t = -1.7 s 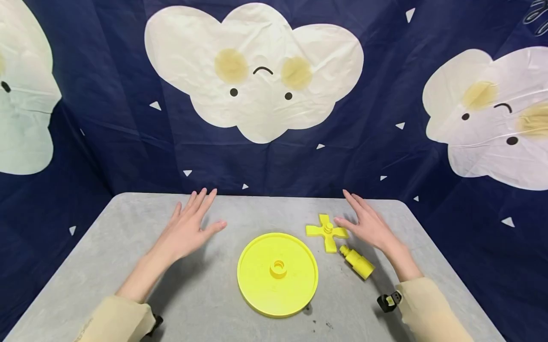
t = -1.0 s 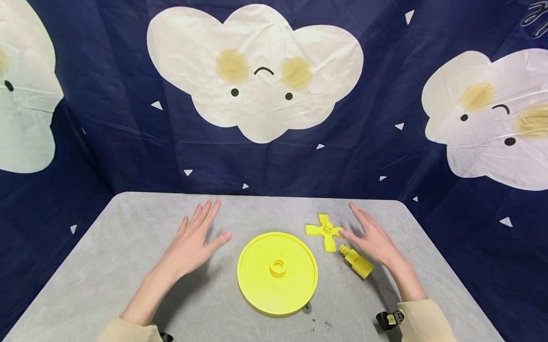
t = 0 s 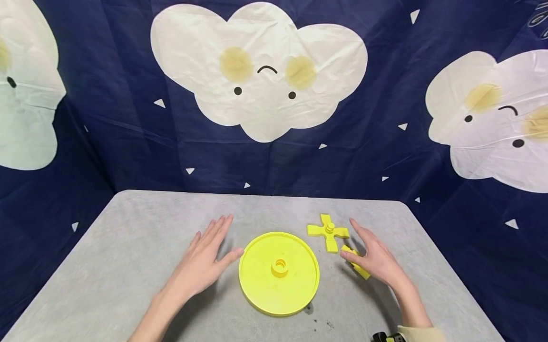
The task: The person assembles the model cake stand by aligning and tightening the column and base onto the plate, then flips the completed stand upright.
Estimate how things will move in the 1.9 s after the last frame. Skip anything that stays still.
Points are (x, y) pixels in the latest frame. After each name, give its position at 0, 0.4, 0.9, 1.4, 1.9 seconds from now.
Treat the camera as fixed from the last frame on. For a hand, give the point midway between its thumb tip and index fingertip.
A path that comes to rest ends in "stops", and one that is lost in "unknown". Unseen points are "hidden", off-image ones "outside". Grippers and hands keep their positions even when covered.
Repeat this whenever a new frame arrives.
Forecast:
left hand: (230, 234) (236, 244) (238, 252) (238, 261) (237, 265)
right hand: (340, 236) (340, 243) (337, 253) (342, 258) (343, 259)

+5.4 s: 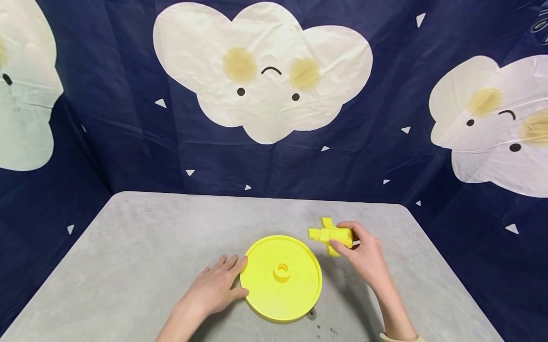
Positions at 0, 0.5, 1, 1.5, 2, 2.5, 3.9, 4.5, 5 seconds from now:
yellow threaded cylindrical column: (334, 236) (324, 236) (311, 244) (296, 250) (294, 253) (289, 255) (284, 258) stops
right hand: (328, 236) (319, 236) (306, 241) (291, 246) (285, 247) (279, 251) stops

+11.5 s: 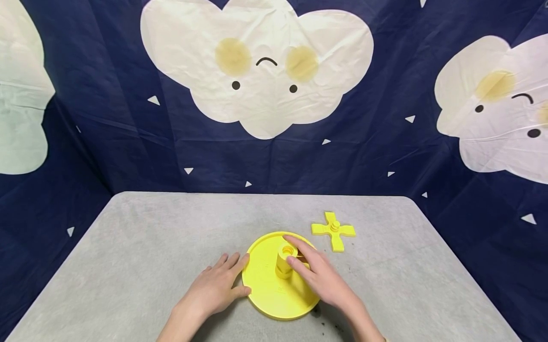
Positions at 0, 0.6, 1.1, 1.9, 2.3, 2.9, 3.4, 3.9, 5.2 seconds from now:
right hand: (277, 247) (276, 250) (281, 245) (277, 249) (280, 246) (276, 249) (276, 251) (276, 250) (296, 246)

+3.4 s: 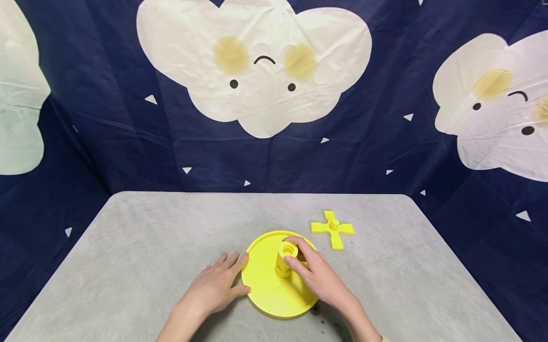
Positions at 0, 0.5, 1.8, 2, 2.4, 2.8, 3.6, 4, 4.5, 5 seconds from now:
right hand: (275, 250) (275, 249) (295, 245) (302, 242) (320, 237) (329, 234) (328, 235) (328, 236) (332, 227) (333, 218)

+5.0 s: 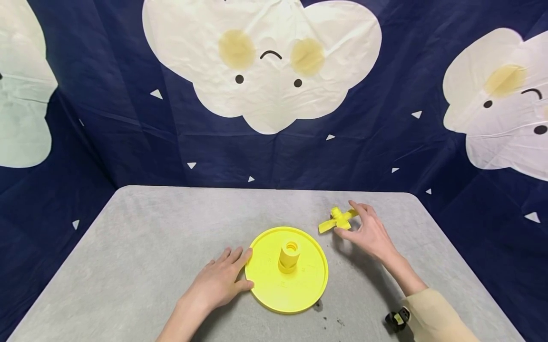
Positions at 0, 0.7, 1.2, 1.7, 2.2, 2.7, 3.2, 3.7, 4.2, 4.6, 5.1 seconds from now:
yellow cross-shaped base: (339, 220) (346, 218) (344, 217) (335, 218) (321, 223) (313, 231) (306, 240) (297, 243) stops
right hand: (337, 215) (343, 203) (341, 202) (330, 204) (315, 209) (299, 219) (284, 229) (270, 236) (261, 242) (261, 245) (286, 233)

